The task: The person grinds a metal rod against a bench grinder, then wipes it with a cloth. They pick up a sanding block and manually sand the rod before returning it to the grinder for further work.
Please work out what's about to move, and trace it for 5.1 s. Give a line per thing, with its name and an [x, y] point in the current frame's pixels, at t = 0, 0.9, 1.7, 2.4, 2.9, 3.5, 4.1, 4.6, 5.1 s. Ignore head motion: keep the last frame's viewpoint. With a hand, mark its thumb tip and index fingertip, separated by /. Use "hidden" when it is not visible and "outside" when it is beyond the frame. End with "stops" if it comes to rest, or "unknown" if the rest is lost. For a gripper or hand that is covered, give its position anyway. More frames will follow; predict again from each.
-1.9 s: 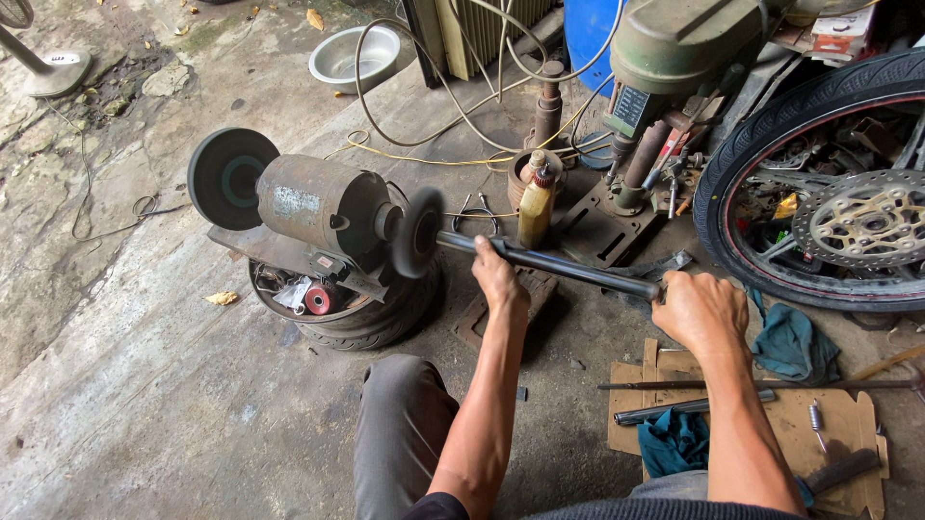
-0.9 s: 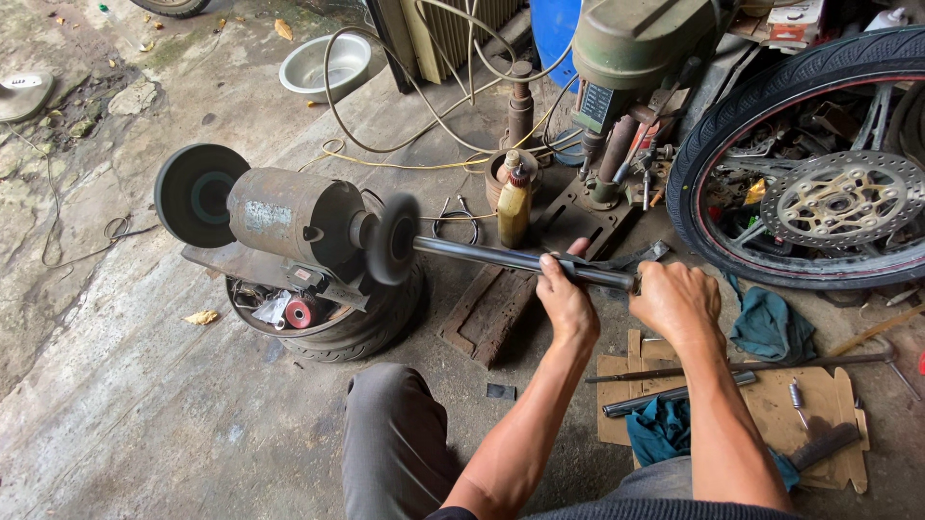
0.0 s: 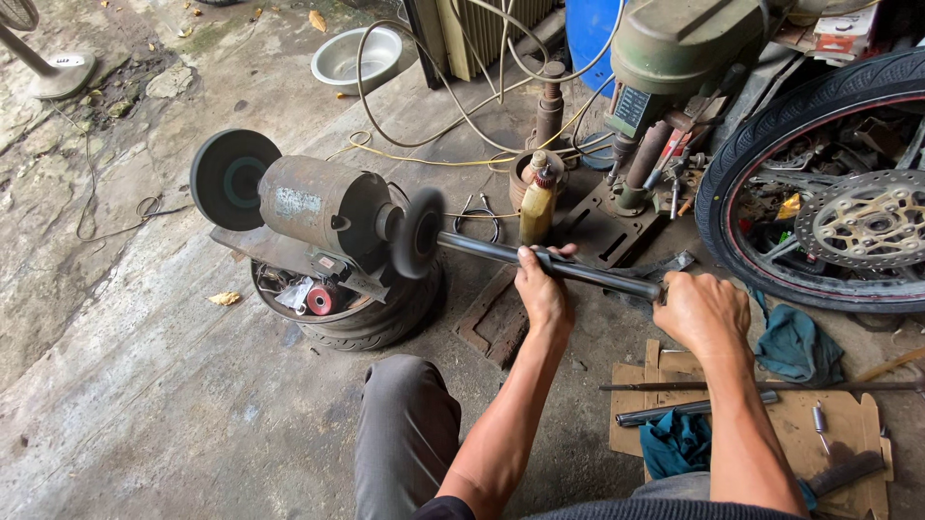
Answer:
gray sandpaper sheet: [543, 259] [479, 247] [518, 253] [614, 281] [593, 279] [551, 262] [506, 253] [474, 245] [495, 250]
left hand: [521, 249]/[539, 248] [459, 235]/[473, 235] [496, 242]/[513, 240] [594, 268]/[608, 264] [579, 288]/[582, 270] [532, 266]/[547, 247] [482, 251]/[497, 237] [451, 239]/[475, 236] [474, 239]/[494, 237]

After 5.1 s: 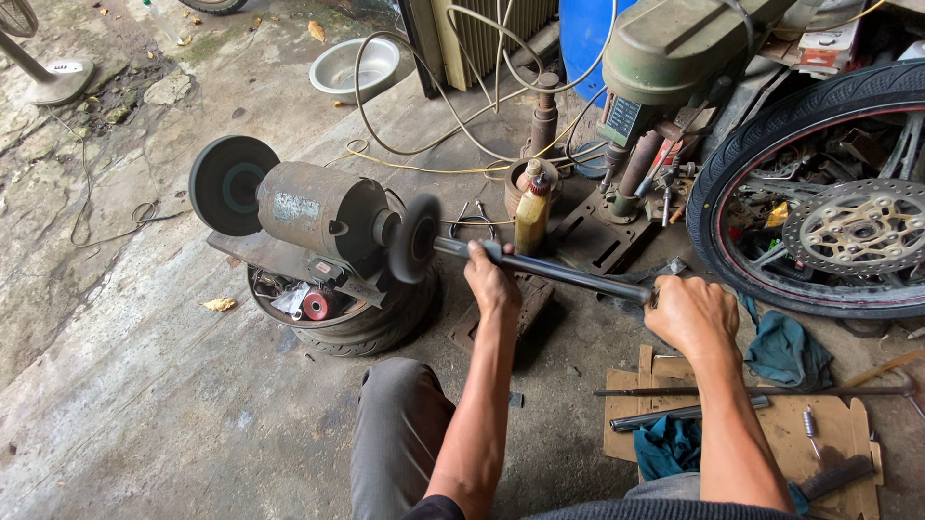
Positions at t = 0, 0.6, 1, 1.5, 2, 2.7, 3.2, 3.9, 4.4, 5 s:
chrome metal rod: [545, 269] [542, 268] [542, 267] [544, 270] [544, 269] [540, 267] [528, 263] [524, 263] [529, 269] [557, 285]
gray sandpaper sheet: [490, 253] [554, 267] [619, 283] [573, 273] [497, 255] [502, 253] [562, 266] [601, 312] [633, 505] [633, 505]
screwdriver with dark handle: [653, 298] [652, 298] [654, 295] [655, 298] [653, 296] [651, 295] [635, 283] [631, 282] [638, 293] [726, 353]
left hand: [469, 242]/[488, 241] [533, 262]/[552, 260] [604, 269]/[621, 268] [556, 264]/[575, 262] [481, 249]/[500, 245] [484, 242]/[509, 245] [542, 253]/[565, 253] [589, 299]/[601, 298] [589, 357]/[579, 355] [538, 269]/[548, 278]
right hand: [647, 303]/[656, 303] [645, 302]/[657, 305] [655, 300]/[657, 301] [647, 304]/[656, 302] [646, 302]/[658, 304] [650, 300]/[658, 307] [647, 303]/[646, 302] [644, 303]/[645, 305] [638, 299]/[649, 304] [716, 364]/[722, 346]

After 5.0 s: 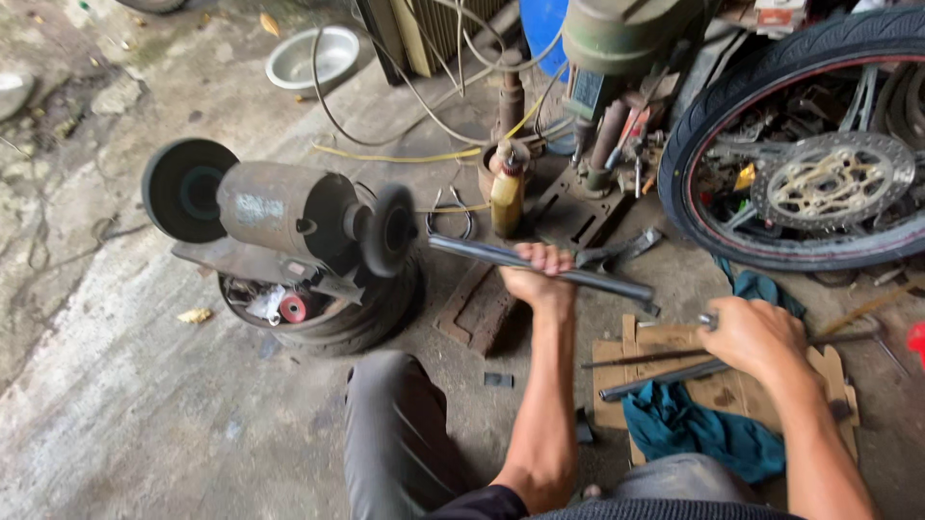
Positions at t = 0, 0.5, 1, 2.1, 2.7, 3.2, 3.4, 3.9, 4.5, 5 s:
chrome metal rod: [541, 266] [664, 416] [651, 378] [681, 385] [742, 429] [793, 431] [823, 445] [776, 401] [764, 417] [772, 457]
teal wiping cloth: [697, 430] [697, 430] [697, 430] [697, 430] [697, 430] [697, 430] [792, 399] [829, 443] [804, 437] [807, 388]
small curled dark sanding pad: hidden [576, 187] [576, 187] [576, 187] [557, 188] [576, 330] stops
screwdriver with dark handle: [710, 319] [703, 472] hidden hidden hidden hidden hidden hidden hidden outside
left hand: [520, 251]/[530, 260] [655, 367]/[678, 402] [638, 346]/[667, 361] [596, 239]/[585, 227] [578, 195]/[573, 193] [654, 438]/[693, 414] [673, 433]/[675, 424] [781, 489]/[761, 457] [805, 418]/[796, 422] [843, 358]/[840, 361]
right hand: [701, 331]/[705, 313] [686, 472]/[697, 466] outside/[686, 472] [652, 440]/[665, 475] [699, 471]/[710, 508] [796, 504]/[732, 500] [813, 518]/[744, 517] [781, 498]/[741, 475] [738, 487]/[712, 506] outside

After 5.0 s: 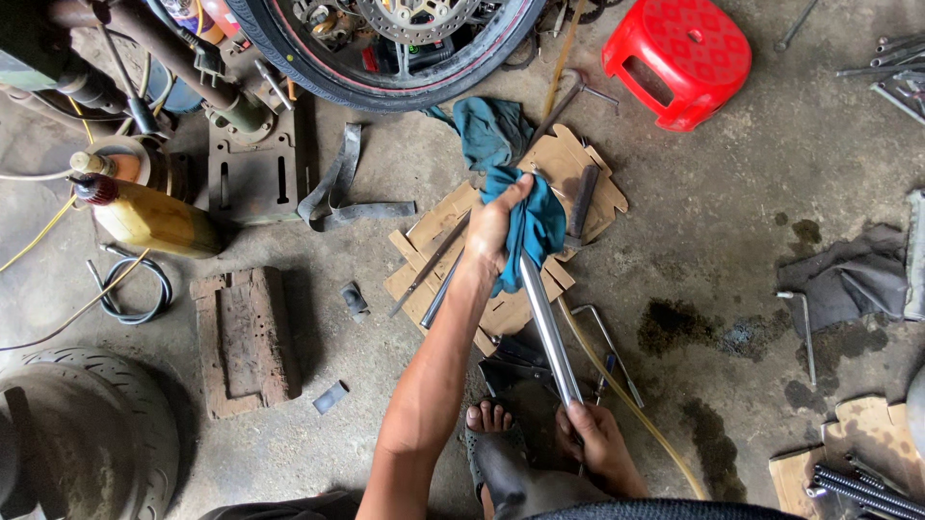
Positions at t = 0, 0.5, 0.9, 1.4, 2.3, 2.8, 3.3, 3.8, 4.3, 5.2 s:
chrome metal rod: [541, 311] [556, 309] [498, 274] [478, 279] [467, 288] [469, 286] [468, 282] [470, 284] [471, 296] [350, 256]
teal wiping cloth: [526, 224] [499, 309] stops
left hand: [528, 178]/[531, 178] [506, 255]/[494, 246] [480, 290]/[486, 267] [462, 292]/[465, 264] [446, 291]/[454, 292] [453, 297]/[455, 278] [469, 314]/[452, 276] [444, 295]/[452, 274] [442, 288]/[451, 273] [406, 303]/[432, 330]
right hand: [573, 404]/[568, 431] [590, 386]/[612, 394] [540, 360]/[557, 364] [517, 367]/[540, 380] [513, 370]/[533, 370] [513, 369]/[534, 369] [511, 367]/[530, 381] [526, 374]/[521, 391] [529, 377]/[525, 419] [445, 361]/[469, 361]

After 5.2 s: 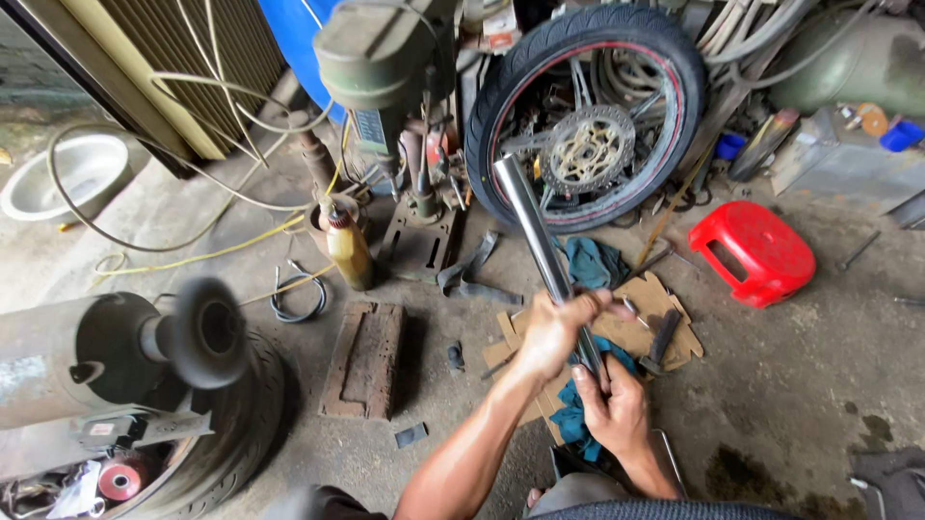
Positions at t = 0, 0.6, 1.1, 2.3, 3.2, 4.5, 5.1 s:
chrome metal rod: [554, 274] [536, 257] [500, 294] [483, 284] [474, 278] [434, 298] [701, 276]
left hand: [604, 293]/[615, 313] [450, 281]/[502, 320] [478, 285]/[483, 263] [465, 276]/[480, 265] [444, 279]/[457, 263] [441, 263]/[473, 270] [596, 429]/[607, 378]
right hand: [580, 373]/[591, 386] [590, 366]/[572, 394] [543, 382]/[537, 423] [521, 381]/[519, 374] [565, 323]/[565, 317] [495, 370]/[513, 386] [698, 388]/[715, 414]

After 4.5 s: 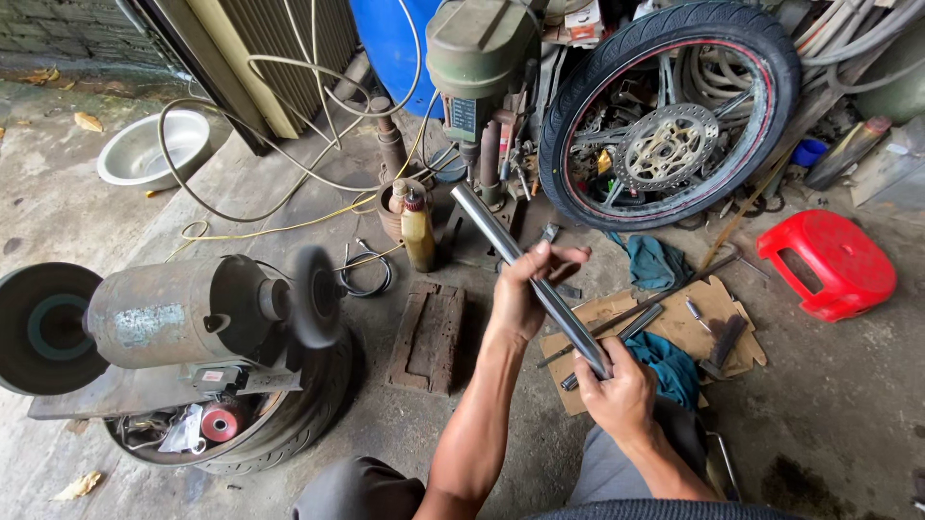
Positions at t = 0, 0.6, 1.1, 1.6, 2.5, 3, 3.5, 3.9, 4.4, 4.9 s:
chrome metal rod: [532, 280] [801, 282] [698, 319] [669, 354] [699, 363] [801, 350] [817, 322] [794, 357] [542, 367] [579, 393]
teal wiping cloth: [665, 367] [665, 367] [739, 375] [699, 357] [757, 358] [745, 414] [733, 428] [757, 422] [615, 478] [671, 359]
left hand: [550, 246]/[578, 256] [656, 428]/[671, 378] [707, 358]/[708, 359] [696, 329]/[678, 333] [717, 328]/[707, 326] [743, 379]/[736, 415] [758, 337]/[741, 316] [676, 438]/[681, 422] [547, 350]/[555, 363] [582, 393]/[576, 381]
right hand: [581, 355]/[599, 372] [790, 393]/[808, 420] [726, 381]/[698, 393] [700, 413]/[673, 433] [738, 428]/[732, 436] [801, 350]/[765, 331] [750, 389]/[755, 383] [754, 395]/[765, 381] [605, 471]/[601, 444] [673, 356]/[682, 346]

